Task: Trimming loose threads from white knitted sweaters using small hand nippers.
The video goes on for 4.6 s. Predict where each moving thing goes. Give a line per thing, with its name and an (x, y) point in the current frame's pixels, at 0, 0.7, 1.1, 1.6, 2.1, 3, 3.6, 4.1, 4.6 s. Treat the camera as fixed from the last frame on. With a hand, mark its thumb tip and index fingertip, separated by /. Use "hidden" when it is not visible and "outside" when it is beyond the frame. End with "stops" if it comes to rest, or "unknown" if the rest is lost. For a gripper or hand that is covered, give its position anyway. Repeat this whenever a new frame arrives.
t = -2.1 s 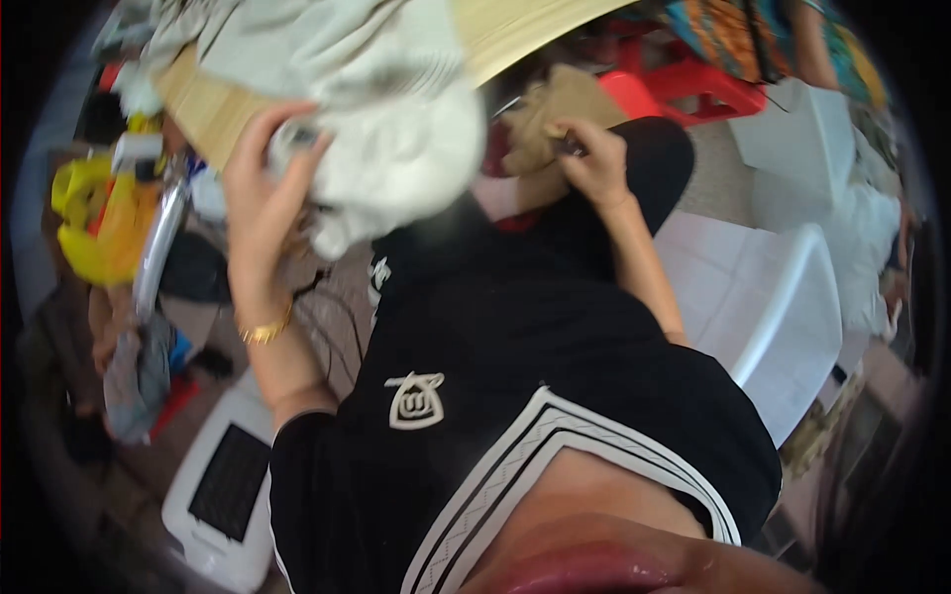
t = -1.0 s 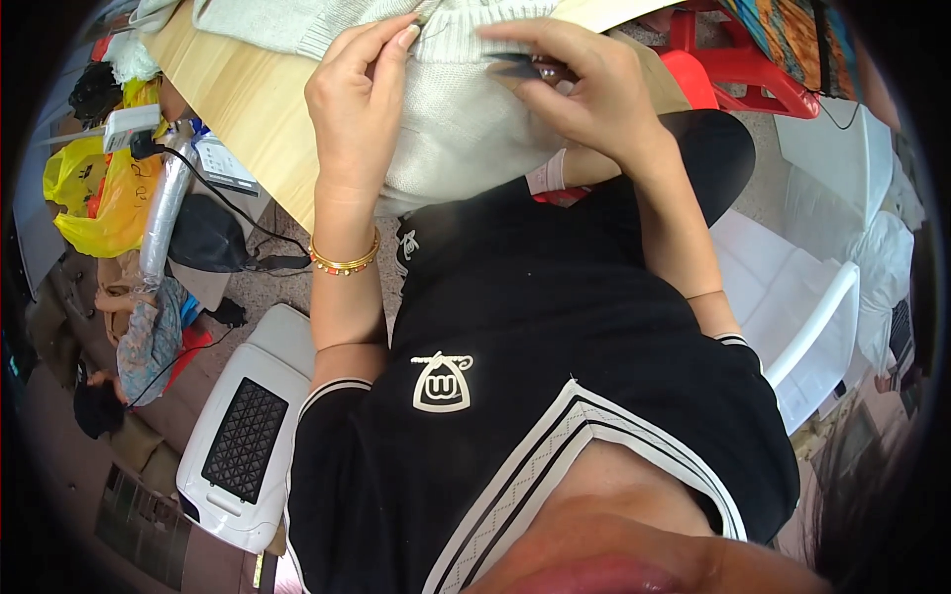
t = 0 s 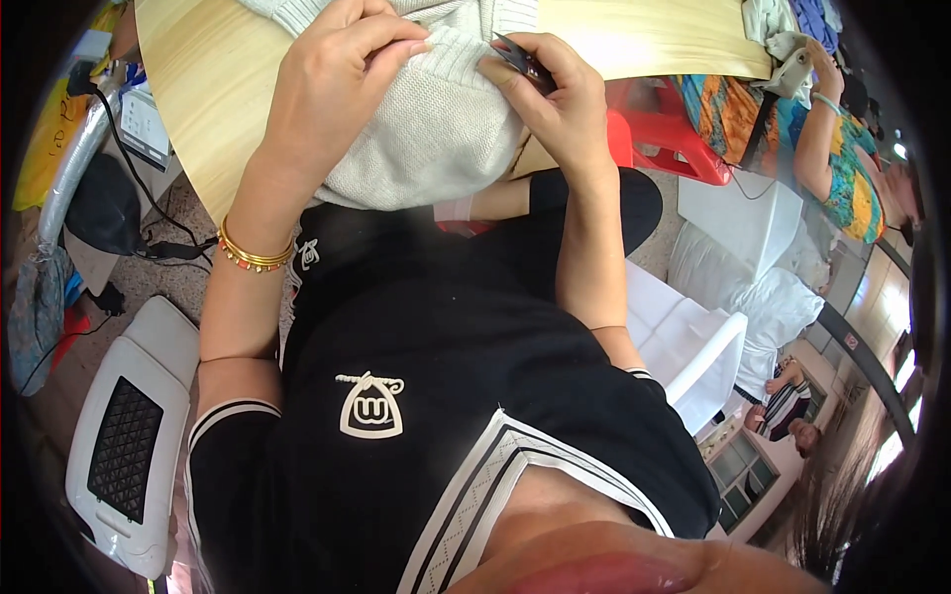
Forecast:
white knitted cardigan with buttons: (431, 97) (419, 96) (419, 94) (406, 100) (413, 121) (416, 128) (415, 135) (405, 128) (440, 99)
small dark thread nippers: (523, 62) (452, 40) (436, 35) (437, 31) (507, 55) (440, 104) (435, 105) (428, 101) (450, 128)
left hand: (414, 45)/(420, 31) (389, 21)/(398, 16) (394, 21)/(399, 19) (350, 17)/(360, 4) (331, 126)/(330, 100) (367, 103)/(385, 75) (380, 101)/(400, 76) (371, 102)/(402, 81) (379, 102)/(414, 76)
right hand: (485, 69)/(499, 46) (452, 64)/(453, 27) (458, 51)/(443, 14) (449, 47)/(446, 14) (474, 49)/(476, 5) (452, 132)/(433, 77) (449, 134)/(447, 93) (444, 126)/(439, 90) (467, 147)/(459, 112)

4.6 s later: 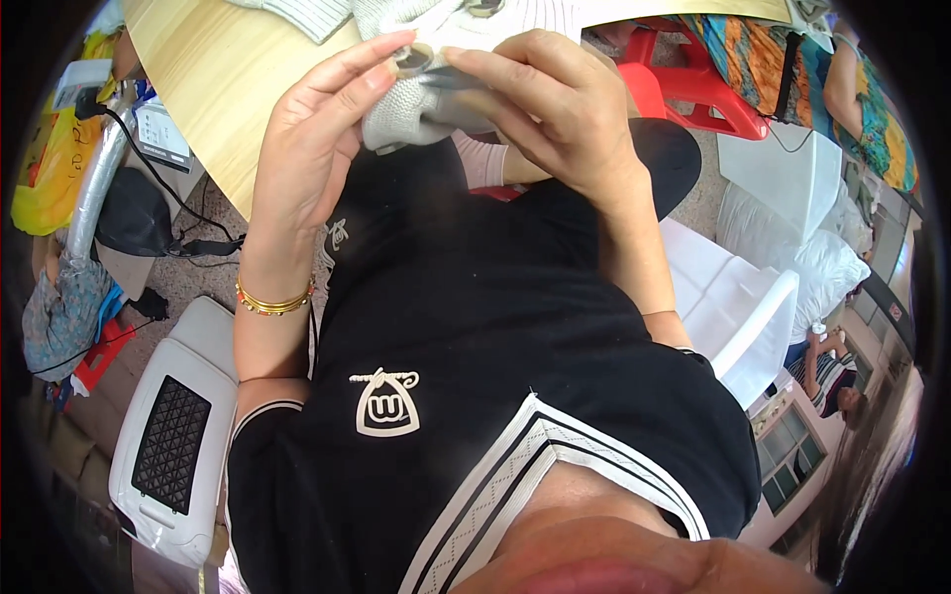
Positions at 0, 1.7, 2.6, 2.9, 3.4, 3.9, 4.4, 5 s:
white knitted cardigan with buttons: (438, 52) (557, 37) (413, 50) (422, 49) (429, 46) (412, 44) stops
small dark thread nippers: (453, 79) hidden (569, 28) (534, 40) (547, 19) (479, 7) outside outside
left hand: (376, 64)/(410, 36) (358, 104)/(372, 100) (402, 16)/(376, 8) (391, 14)/(371, 4) (401, 1)/outside outside stops

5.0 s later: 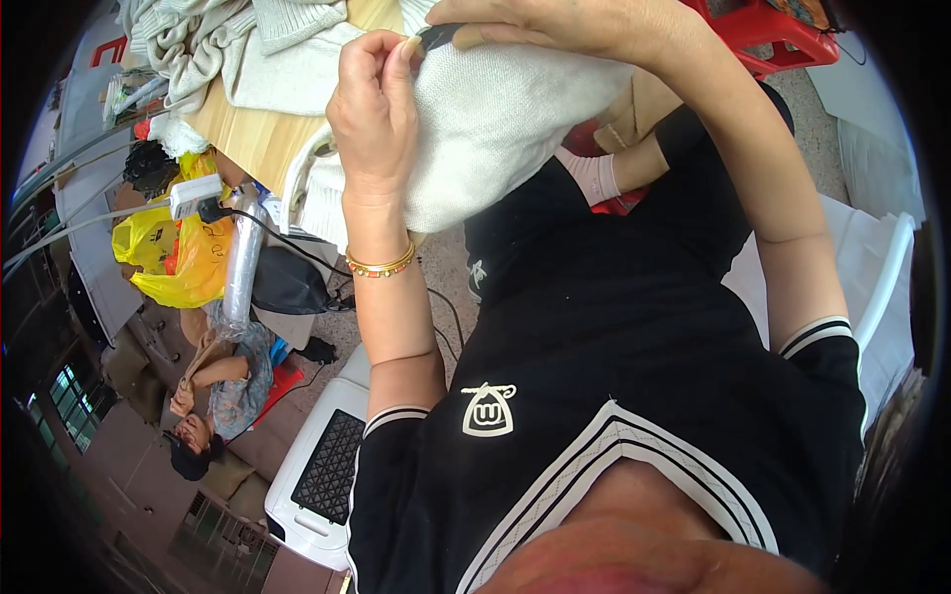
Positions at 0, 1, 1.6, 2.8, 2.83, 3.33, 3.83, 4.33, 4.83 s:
white knitted cardigan with buttons: (468, 107) (445, 124) (429, 143) stops
small dark thread nippers: (440, 36) hidden (456, 95) (463, 90) stops
left hand: (408, 47)/(396, 42) (299, 79)/(296, 75) (382, 122)/(367, 109) (363, 124)/(347, 114) (366, 124)/(349, 113) (373, 119)/(364, 115) (367, 126)/(355, 120) (360, 125)/(349, 123) (354, 129)/(347, 128)
right hand: (472, 42)/(475, 14) (488, 24)/outside (459, 113)/(437, 76) stops

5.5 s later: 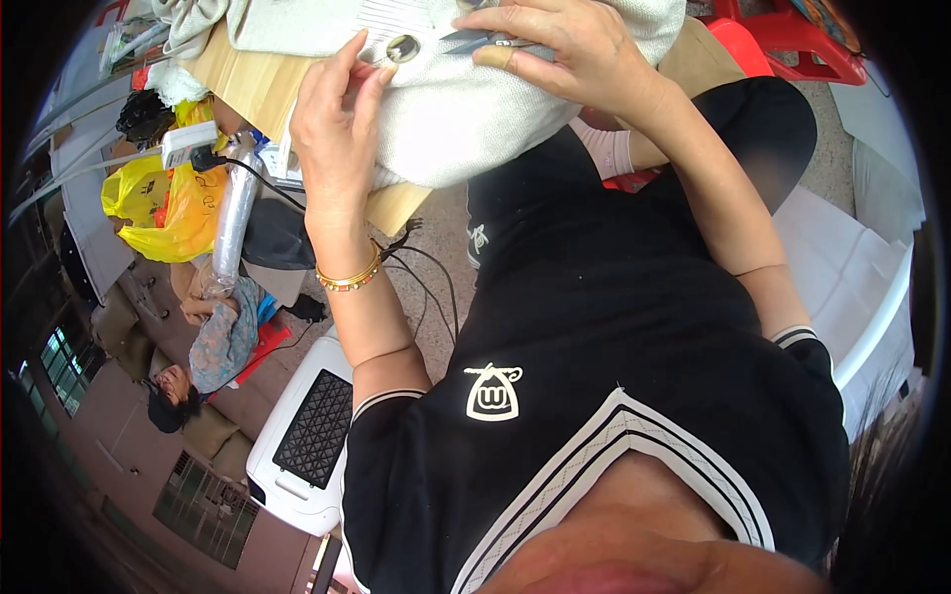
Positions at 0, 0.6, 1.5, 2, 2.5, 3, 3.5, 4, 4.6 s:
white knitted cardigan with buttons: (453, 92) (454, 94) (431, 95) (440, 84) (439, 84) (452, 86) (440, 87) (438, 98) (461, 121)
small dark thread nippers: (493, 42) (488, 39) (402, 40) (419, 29) (399, 29) (420, 16) (439, 5) (453, 3) (420, 71)
left hand: (384, 71)/(366, 39) (381, 54)/(380, 47) (330, 51)/(334, 39) (353, 37)/(345, 34) (358, 26)/(359, 21) (361, 20)/(369, 15) (302, 73)/(305, 47) (324, 103)/(320, 77) (352, 133)/(327, 87)
right hand: (484, 55)/(467, 17) (480, 55)/(463, 15) (411, 39)/(379, 22) (438, 43)/outside (429, 33)/(386, 2) (451, 16)/(389, 13) (462, 11)/outside (441, 31)/outside (402, 109)/(361, 70)

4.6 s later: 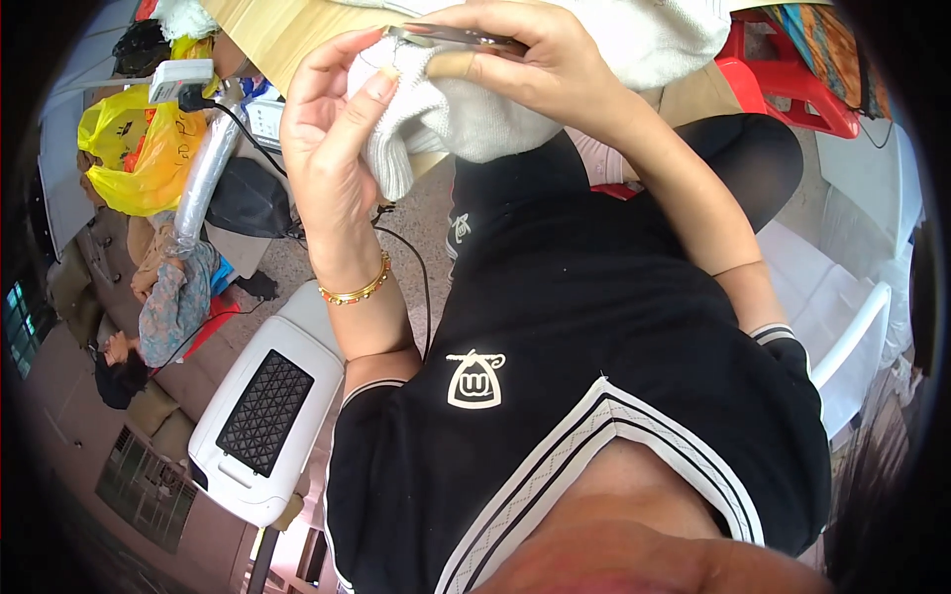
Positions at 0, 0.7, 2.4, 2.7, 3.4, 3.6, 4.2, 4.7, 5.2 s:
white knitted cardigan with buttons: (498, 97) (513, 89) (518, 90) (512, 89) (523, 99) (517, 102) (516, 107) (514, 110) (514, 102)
small dark thread nippers: (468, 39) (501, 23) (490, 34) (485, 31) (489, 35) (504, 36) (472, 77) (468, 82) (470, 53)
left hand: (384, 83)/(367, 31) (400, 48)/(412, 16) (428, 32)/(424, 20) (416, 33)/(417, 19) (366, 29)/outside (385, 55)/(384, 7) (375, 65)/(380, 5) (381, 56)/(388, 3) (358, 92)/(346, 72)
right hand: (439, 72)/(409, 22) (473, 33)/(451, 12) (522, 38)/(504, 5) (515, 48)/(497, 10) (452, 70)/(437, 10) (456, 59)/outside (494, 97)/(476, 58) (489, 86)/(466, 57) (478, 60)/(459, 23)

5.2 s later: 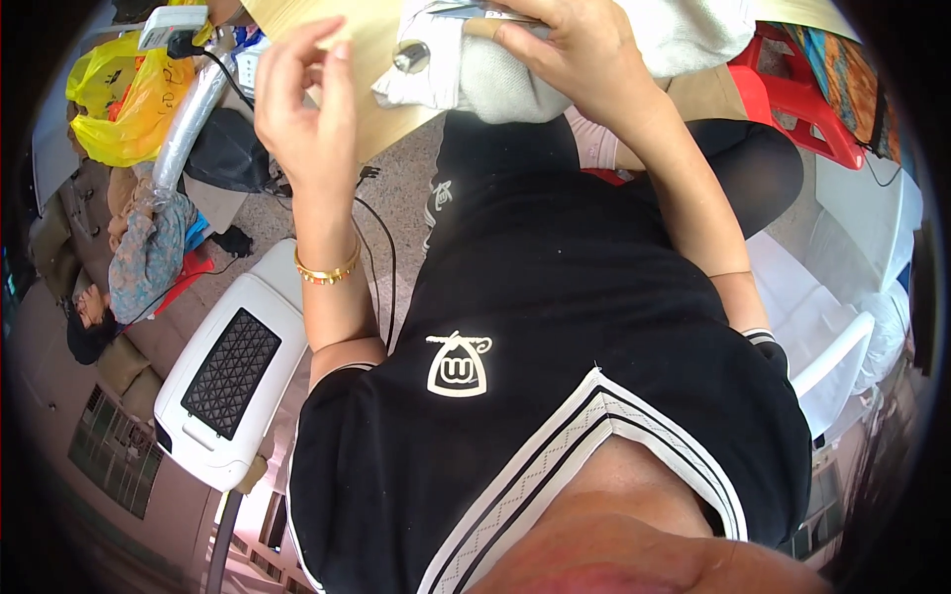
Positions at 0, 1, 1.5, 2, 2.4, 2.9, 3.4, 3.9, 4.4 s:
white knitted cardigan with buttons: (513, 67) (492, 60) (487, 60) (492, 64) (487, 59) (512, 69) (534, 14) (548, 12) (542, 20)
small dark thread nippers: (473, 12) (487, 23) (448, 15) (456, 19) (496, 12) (520, 20) (681, 69) (769, 55) (820, 54)
left hand: (348, 43)/(338, 22) (357, 49)/(363, 26) (383, 36)/(388, 13) (397, 35)/(402, 12) (371, 50)/(362, 15) (385, 58)/(339, 5) (228, 84)/(218, 50) (314, 73)/(285, 31) (200, 105)/(186, 102)
right hand: (480, 21)/outside (486, 41)/outside (479, 35)/outside (483, 38)/outside (497, 40)/outside (470, 52)/outside (625, 55)/(630, 61) (699, 8)/outside (801, 35)/(806, 26)

